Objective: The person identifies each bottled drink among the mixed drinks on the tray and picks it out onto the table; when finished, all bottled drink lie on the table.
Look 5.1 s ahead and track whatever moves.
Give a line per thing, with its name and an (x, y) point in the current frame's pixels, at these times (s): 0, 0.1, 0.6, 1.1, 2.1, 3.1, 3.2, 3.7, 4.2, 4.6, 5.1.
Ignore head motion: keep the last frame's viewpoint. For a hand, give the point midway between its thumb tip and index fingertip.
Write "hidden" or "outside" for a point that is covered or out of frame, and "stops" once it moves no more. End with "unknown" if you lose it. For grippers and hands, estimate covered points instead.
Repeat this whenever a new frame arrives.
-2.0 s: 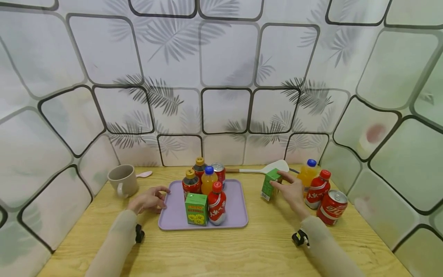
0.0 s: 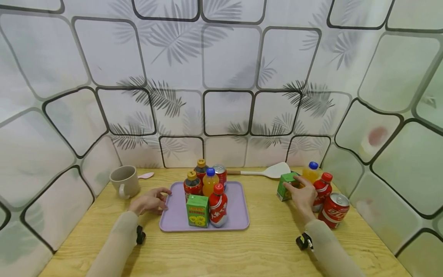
red bottle with red cap: (218, 207) (218, 207) (218, 207) (218, 207) (218, 207) (218, 207) (218, 206) (218, 207) (222, 205) (229, 200) (242, 194)
right hand: (289, 178) (290, 178) (287, 175) (265, 181) (232, 197) (219, 198) (218, 198) (217, 197) (221, 194) (228, 190) (241, 185)

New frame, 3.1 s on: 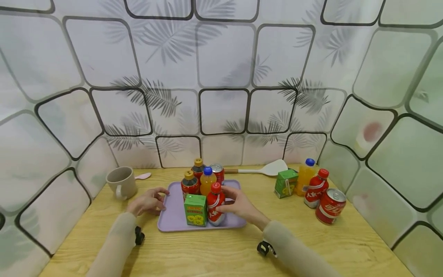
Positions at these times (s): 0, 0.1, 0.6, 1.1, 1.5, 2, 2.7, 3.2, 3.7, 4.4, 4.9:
red bottle with red cap: (216, 205) (216, 205) (216, 206) (220, 203) (227, 199) (239, 192) (259, 191) (271, 192) (284, 192) (297, 192) (296, 190)
right hand: (216, 197) (215, 196) (215, 196) (218, 193) (226, 189) (238, 183) (259, 179) (274, 180) (286, 180) (298, 181) (298, 179)

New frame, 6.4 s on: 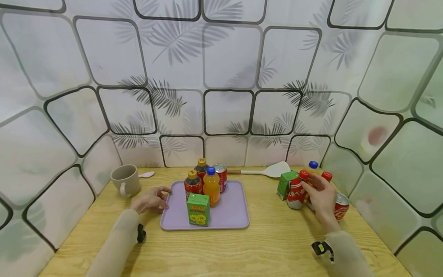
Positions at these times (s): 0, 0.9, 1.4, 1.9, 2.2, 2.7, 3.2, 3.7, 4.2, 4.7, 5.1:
orange soda bottle with blue cap: (211, 187) (211, 187) (211, 187) (211, 187) (211, 187) (211, 187) (211, 187) (211, 187) (214, 190) (221, 187) (233, 187)
right hand: (305, 177) (270, 184) (253, 188) (233, 190) (225, 186) (218, 180) (213, 178) (210, 177) (214, 179) (221, 177) (232, 175)

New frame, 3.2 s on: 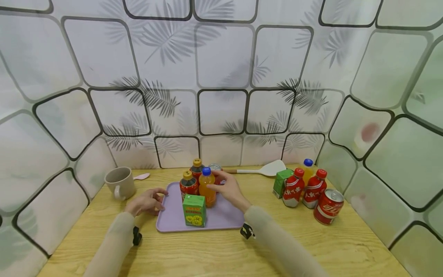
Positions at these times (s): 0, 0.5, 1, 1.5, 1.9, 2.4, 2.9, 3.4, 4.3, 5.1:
orange soda bottle with blue cap: (207, 187) (207, 187) (210, 190) (217, 187) (228, 187) (245, 187) (256, 189) (272, 190) (290, 196) (303, 199)
right hand: (209, 178) (206, 177) (209, 179) (216, 177) (228, 175) (245, 174) (257, 177) (273, 178) (293, 183) (306, 185)

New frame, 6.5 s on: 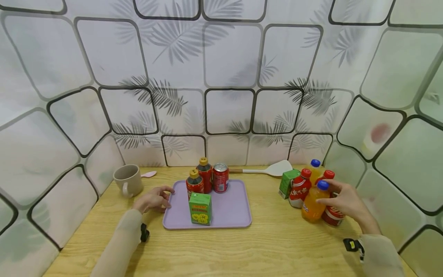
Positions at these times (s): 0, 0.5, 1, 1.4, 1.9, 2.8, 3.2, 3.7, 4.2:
right hand: (318, 191) (319, 188) (323, 178) (312, 177) (277, 188) (239, 190) (231, 182) (225, 172) (221, 173)

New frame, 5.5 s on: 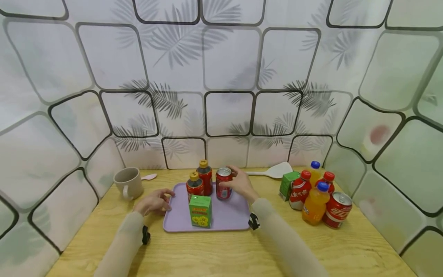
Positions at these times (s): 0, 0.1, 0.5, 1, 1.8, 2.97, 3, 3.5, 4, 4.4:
red cola can: (224, 184) (225, 183) (233, 180) (246, 183) (264, 187) (273, 188) stops
right hand: (223, 174) (224, 174) (232, 171) (245, 174) (263, 178) (271, 181) (271, 181) (272, 179) (271, 176) (267, 172)

